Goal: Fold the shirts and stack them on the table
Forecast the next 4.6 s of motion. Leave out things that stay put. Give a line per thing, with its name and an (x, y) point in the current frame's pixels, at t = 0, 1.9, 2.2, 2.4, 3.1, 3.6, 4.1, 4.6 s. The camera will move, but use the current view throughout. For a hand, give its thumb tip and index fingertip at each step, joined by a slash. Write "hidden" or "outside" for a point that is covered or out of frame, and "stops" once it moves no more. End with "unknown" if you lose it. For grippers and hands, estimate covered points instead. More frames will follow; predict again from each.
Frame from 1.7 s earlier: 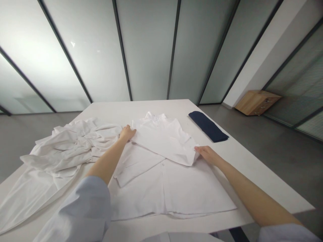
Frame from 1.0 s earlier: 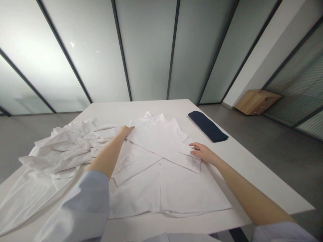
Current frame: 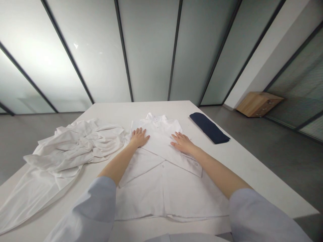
white button-up shirt: (164, 165) (162, 176) (162, 177) (162, 176) (161, 176) (161, 165) (160, 148) (160, 140)
left hand: (149, 136)/(145, 129) (146, 130)/(146, 127) unknown
right hand: (171, 143)/(172, 136) (167, 130)/(167, 130) (169, 129)/(167, 128) (171, 130)/(169, 132) (160, 136)/(163, 130) (158, 143)/(161, 136) (159, 134)/(161, 129) (161, 143)/(164, 136)

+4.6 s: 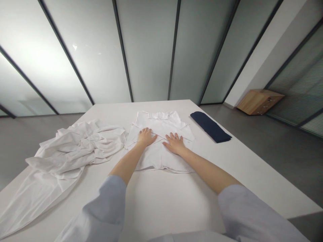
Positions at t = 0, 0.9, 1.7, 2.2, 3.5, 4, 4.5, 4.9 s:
white button-up shirt: (161, 140) (163, 139) (162, 135) (163, 135) (164, 142) (164, 140) (164, 154) (163, 148)
left hand: (156, 135)/(151, 131) (154, 147)/(150, 145) (156, 148)/(154, 141) (161, 158)/(159, 151) (137, 141)/(141, 139) (142, 136)/(143, 135) (137, 138)/(137, 141) (133, 128)/(133, 126)
right hand: (163, 142)/(165, 135) (173, 145)/(173, 144) (172, 147)/(171, 143) (164, 162)/(164, 151) (193, 145)/(186, 146) (184, 135)/(181, 135) (187, 143)/(183, 142) (184, 125)/(184, 124)

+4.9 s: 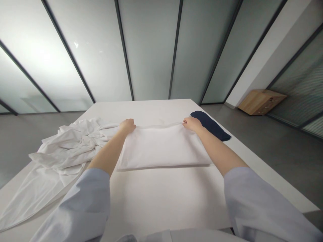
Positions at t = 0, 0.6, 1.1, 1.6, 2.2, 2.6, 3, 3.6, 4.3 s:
left hand: (133, 126)/(134, 125) (154, 138)/(149, 131) (161, 149)/(160, 139) (162, 138)/(154, 132) (147, 134)/(145, 133) (144, 137)/(143, 134) (146, 134)/(142, 127) (149, 136)/(148, 133) (144, 137)/(146, 134)
right hand: (184, 124)/(184, 124) (165, 140)/(169, 133) (164, 138)/(167, 131) (164, 139)/(163, 134) (172, 135)/(176, 133) (175, 135)/(177, 136) (174, 134)/(175, 133) (176, 136)/(172, 131) (177, 136)/(173, 131)

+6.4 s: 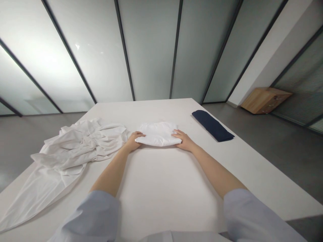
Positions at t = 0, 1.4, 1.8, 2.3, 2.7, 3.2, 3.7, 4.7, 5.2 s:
white button-up shirt: (158, 134) (160, 138) (159, 139) (158, 140) (163, 142) (201, 128) (211, 120) stops
left hand: (143, 142)/(145, 137) (149, 139)/(148, 134) (138, 133)/(135, 128) (136, 132)/(133, 127) (136, 132)/(134, 129) (137, 134)/(135, 129) (137, 134)/(135, 130) (137, 135)/(137, 131) (138, 135)/(138, 132)
right hand: (175, 145)/(171, 137) (172, 137)/(170, 134) (173, 137)/(173, 134) (163, 140)/(164, 137) (166, 143)/(166, 141) (201, 125)/(207, 126) (210, 119)/(218, 118) (218, 130)/(217, 127) (212, 133)/(214, 128)

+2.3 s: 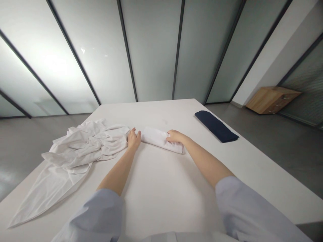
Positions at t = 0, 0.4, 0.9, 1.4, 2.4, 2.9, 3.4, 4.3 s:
white button-up shirt: (160, 141) (165, 142) (204, 128) (214, 120) (215, 120) (215, 121) (218, 122) (218, 122)
left hand: (139, 132)/(136, 128) (139, 132)/(137, 129) (140, 134)/(138, 130) (140, 135)/(138, 131) (140, 135)/(140, 132) (141, 135)/(141, 132) (145, 138)/(145, 136) (132, 133)/(133, 130)
right hand: (166, 140)/(167, 138) (169, 143)/(169, 141) (204, 125)/(210, 127) (213, 119)/(221, 118) (222, 131)/(221, 127) (215, 133)/(218, 128) (175, 139)/(174, 135) (176, 140)/(175, 136)

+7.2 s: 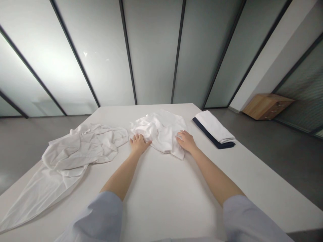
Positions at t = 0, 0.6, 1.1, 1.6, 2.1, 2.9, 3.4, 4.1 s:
crumpled white shirt: (159, 133) (158, 134) (166, 138) (161, 136) (162, 135) (165, 137) (162, 142) (161, 145)
left hand: (150, 141)/(143, 135) (160, 146)/(153, 141) (158, 151)/(155, 140) (153, 141)/(150, 139) (153, 145)/(153, 142) (161, 151)/(156, 157) (158, 143)/(154, 142) (157, 156)/(149, 141)
right hand: (176, 139)/(175, 136) (166, 143)/(165, 147) (178, 139)/(178, 138) (170, 139)/(165, 141) (174, 142)/(173, 138) (177, 140)/(178, 137) (178, 140)/(178, 143) (169, 153)/(174, 140)

